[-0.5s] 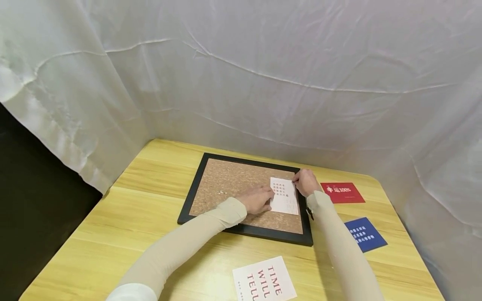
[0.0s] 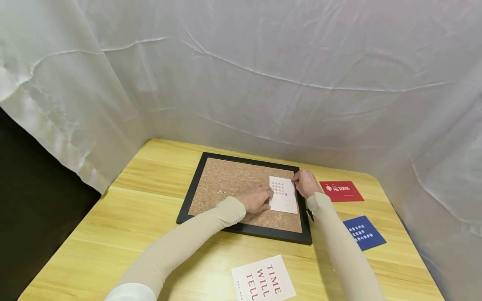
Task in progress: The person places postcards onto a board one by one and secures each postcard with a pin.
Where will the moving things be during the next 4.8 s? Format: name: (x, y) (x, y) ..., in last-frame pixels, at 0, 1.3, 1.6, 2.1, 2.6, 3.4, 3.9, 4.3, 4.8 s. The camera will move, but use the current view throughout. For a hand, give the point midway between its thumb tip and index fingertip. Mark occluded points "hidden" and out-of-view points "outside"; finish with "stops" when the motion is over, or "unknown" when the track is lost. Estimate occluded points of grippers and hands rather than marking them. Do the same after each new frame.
right hand: (295, 181) (294, 182) (294, 183) (294, 183) (295, 184) (296, 182) (302, 189) (303, 195) (303, 197)

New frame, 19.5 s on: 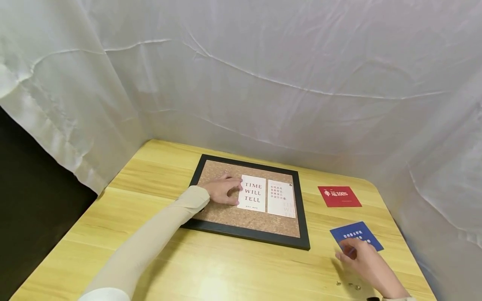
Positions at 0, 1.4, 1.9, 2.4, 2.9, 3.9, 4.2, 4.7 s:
small brass thumbtack: (338, 283) (339, 281) (335, 278) (331, 267) (329, 253) (323, 222) (321, 216) (312, 201)
right hand: (336, 253) (337, 282) (336, 278) (333, 267) (332, 254) (324, 224) (321, 217) (313, 201)

